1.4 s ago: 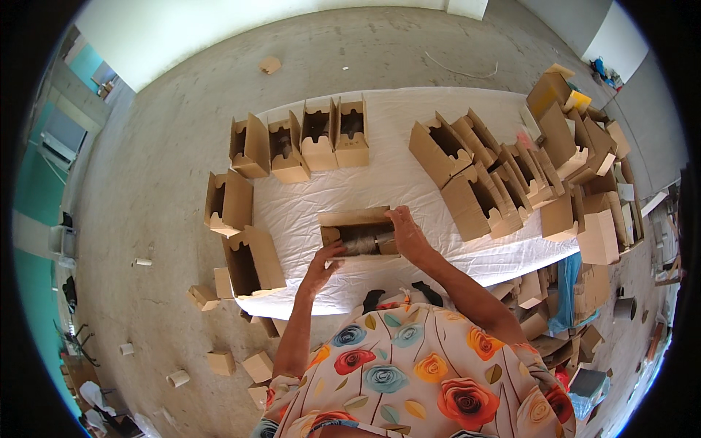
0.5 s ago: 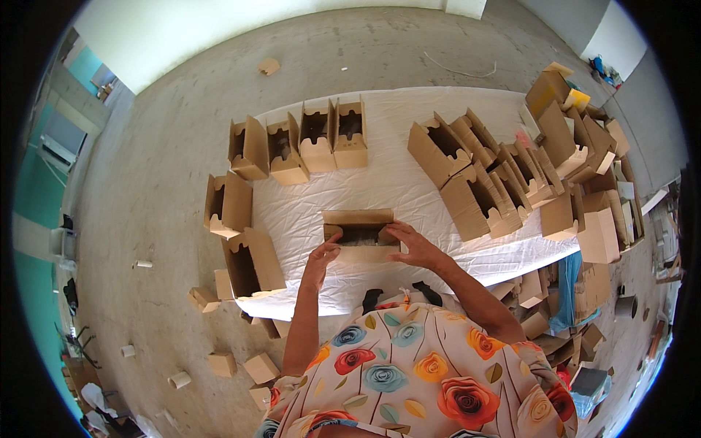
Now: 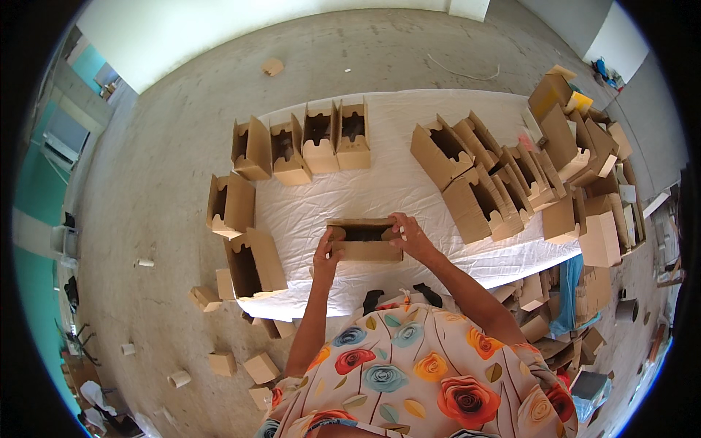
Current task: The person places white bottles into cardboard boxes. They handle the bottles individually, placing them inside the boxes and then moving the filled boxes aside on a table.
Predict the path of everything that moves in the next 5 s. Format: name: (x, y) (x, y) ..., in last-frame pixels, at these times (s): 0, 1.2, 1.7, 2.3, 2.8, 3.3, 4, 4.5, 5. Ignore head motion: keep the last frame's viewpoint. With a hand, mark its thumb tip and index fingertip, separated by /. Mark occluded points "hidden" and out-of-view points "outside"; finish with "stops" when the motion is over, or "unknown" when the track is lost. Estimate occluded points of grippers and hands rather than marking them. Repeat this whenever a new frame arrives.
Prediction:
brown cardboard box: (364, 240) (369, 220) (396, 160) (391, 144) stops
brown cardboard box: (254, 264) (254, 264) (279, 252) (362, 225) (361, 234) stops
brown cardboard box: (231, 204) (231, 204) (231, 204) (231, 204) (231, 204) (231, 204) (231, 204) (232, 203) (265, 240)
plastic-wrapped white bottle: hidden hidden hidden hidden hidden hidden hidden (230, 203) (259, 237)
left hand: (344, 254)/(328, 228) (266, 268)/(244, 253) (279, 270)/(276, 258) (361, 253)/(371, 240) (361, 254)/(359, 248) (358, 269)/(338, 231) (252, 244)/(229, 227) (245, 217)/(239, 213) (269, 260)/(264, 255)
right hand: (393, 245)/(391, 217) (390, 240)/(397, 203) (401, 174)/(422, 153) (395, 167)/(410, 144) (380, 246)/(376, 237) (395, 266)/(379, 217) (390, 261)/(371, 208) stops

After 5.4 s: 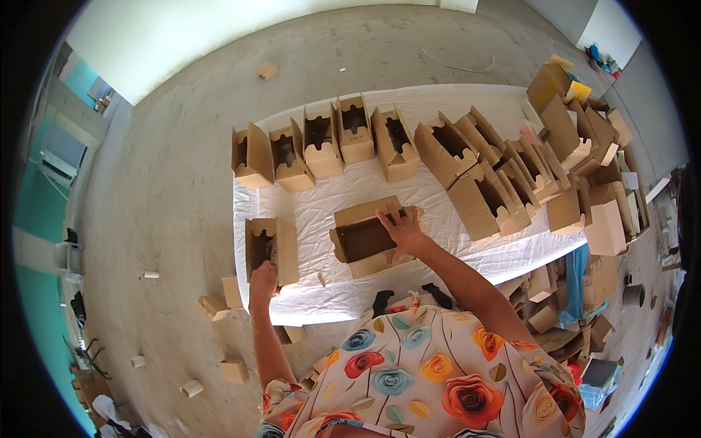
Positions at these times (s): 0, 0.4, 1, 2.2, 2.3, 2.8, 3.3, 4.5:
plastic-wrapped white bottle: (266, 247) (266, 252) (280, 247) (375, 244) (372, 240) (373, 240) (373, 240) (369, 228)
left hand: (275, 271)/(277, 272) (284, 278)/(269, 259) (282, 254)/(274, 247) (366, 252)/(363, 236) (365, 249)/(362, 232) (360, 249)/(359, 236) (348, 258)/(348, 241) (358, 255)/(328, 222)
right hand: (398, 265)/(379, 211) (398, 264)/(377, 211) (396, 264)/(377, 211) (396, 262)/(379, 210) (395, 263)/(378, 212) (394, 264)/(393, 220) (397, 256)/(393, 215) (399, 238)/(400, 199)

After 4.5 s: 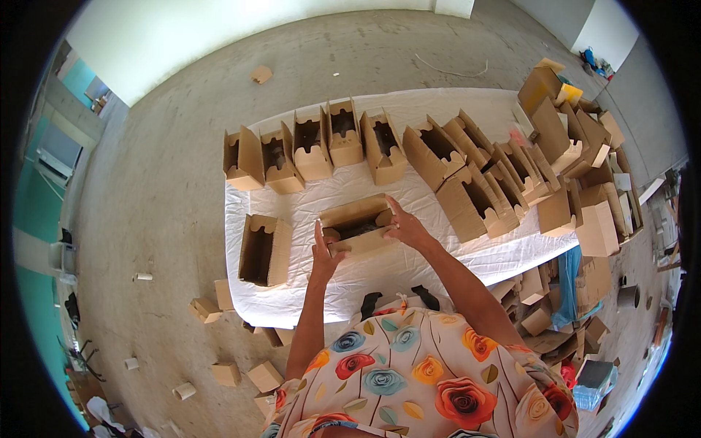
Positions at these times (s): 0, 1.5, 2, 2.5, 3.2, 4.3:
brown cardboard box: (358, 228) (361, 181) stops
brown cardboard box: (264, 251) (264, 252) (339, 241) (346, 242) stops
plastic-wrapped white bottle: (358, 230) hidden (366, 181) (366, 181) hidden hidden
left hand: (347, 256)/(318, 223) (280, 266)/(265, 249) (341, 265)/(349, 260) (346, 272)/(326, 241) (252, 176)/(226, 159) (261, 164)/(254, 164)
right hand: (387, 240)/(389, 201) (374, 211)/(381, 178) (347, 248)/(340, 240) (368, 263)/(353, 221) (373, 270)/(350, 214) (374, 271)/(353, 219)

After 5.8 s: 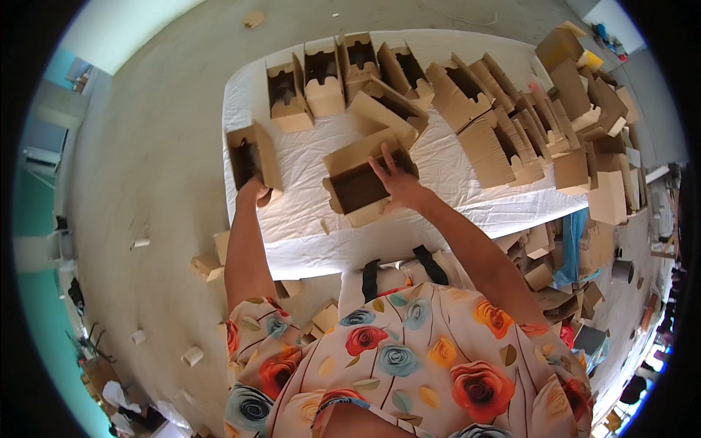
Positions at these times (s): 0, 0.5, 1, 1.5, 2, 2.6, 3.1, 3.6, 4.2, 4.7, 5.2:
brown cardboard box: (367, 180) (376, 185) (373, 184) (371, 187) (371, 186) (374, 185) (372, 181) (379, 176) (334, 132) stops
brown cardboard box: (253, 159) (254, 164) (255, 159) (255, 159) (255, 159) (255, 159) (255, 159) (255, 159) (255, 159) (256, 155) (305, 219)
plastic-wrapped white bottle: hidden hidden (234, 154) (381, 173) (375, 180) (376, 183) (372, 175) (353, 156) (329, 133) stops
left hand: (269, 178)/(264, 171) (257, 157)/(269, 156) (242, 190)/(225, 168) (378, 206)/(365, 185) (345, 200)/(342, 179) (344, 215)/(351, 191) (339, 196)/(337, 169) (361, 205)/(358, 176) (344, 164)/(317, 144) (267, 181)/(253, 174) (308, 254)/(306, 248)
right hand: (390, 211)/(371, 157) (391, 221)/(383, 168) (383, 214)/(382, 166) (382, 164)/(371, 165) (379, 165)/(374, 164) (415, 198)/(405, 179) (402, 181)/(412, 158) (400, 181)/(412, 161) (388, 188)/(392, 165) (392, 193)/(395, 177) (365, 195)/(362, 185)

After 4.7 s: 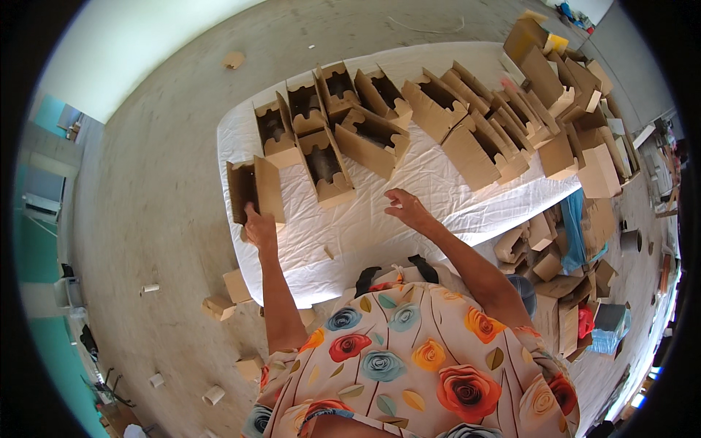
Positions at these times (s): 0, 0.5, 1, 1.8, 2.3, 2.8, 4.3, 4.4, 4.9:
brown cardboard box: (255, 192) (308, 245) (411, 193) (417, 186) (419, 186) (418, 188) (401, 187) stops
brown cardboard box: (474, 152) (474, 152) (474, 152) (474, 152) (476, 158) (487, 162) (479, 159) stops
left hand: (268, 215)/(255, 209) (315, 279)/(312, 274) (382, 221)/(389, 211) (405, 204)/(392, 173) (404, 205)/(391, 173) (406, 204)/(399, 181) (369, 206)/(367, 179) (370, 210)/(365, 183) (383, 210)/(372, 191)
right hand: (387, 211)/(387, 197) (360, 216)/(357, 207) (414, 211)/(415, 195) (470, 144)/(470, 140) (456, 149)/(457, 143) (463, 158)/(459, 144) (426, 184)/(417, 166) (445, 186)/(437, 169) (434, 189)/(434, 172)

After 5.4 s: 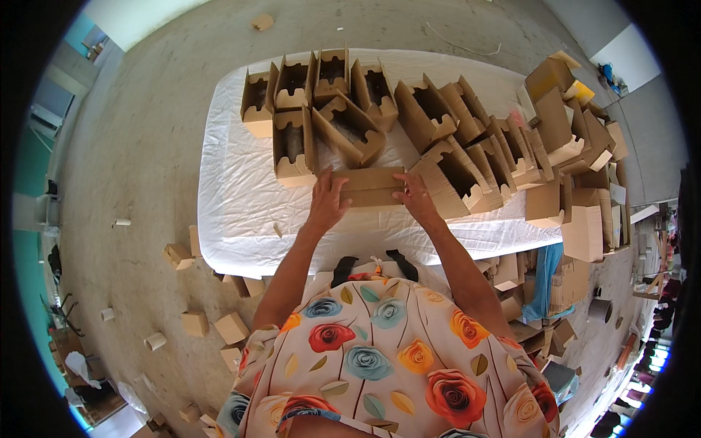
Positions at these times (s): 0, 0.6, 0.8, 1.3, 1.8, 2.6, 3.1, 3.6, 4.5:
brown cardboard box: (369, 187) (306, 230) (263, 217) (257, 161) stops
brown cardboard box: (451, 178) (451, 178) (451, 178) (429, 183) (412, 191) (411, 195) (411, 200) (407, 205) (403, 204)
brown cardboard box: (491, 172) (491, 172) (491, 172) (491, 172) (491, 172) (491, 172) (491, 172) (491, 172) (474, 173)
left hand: (348, 202)/(346, 178) (299, 260)/(280, 227) (267, 239)/(240, 217) (266, 177)/(235, 164) (223, 371)/(269, 325) (281, 388)/(319, 376) (411, 207)/(419, 203) (387, 223)/(391, 181) (387, 227)/(379, 178)
right hand: (396, 196)/(397, 177) (410, 209)/(416, 183) (425, 195)/(432, 172) (430, 202)/(429, 195) (415, 212)/(414, 207) (412, 221)/(411, 214) (396, 218)/(404, 217) (463, 197)/(464, 189) (463, 162)/(468, 152)

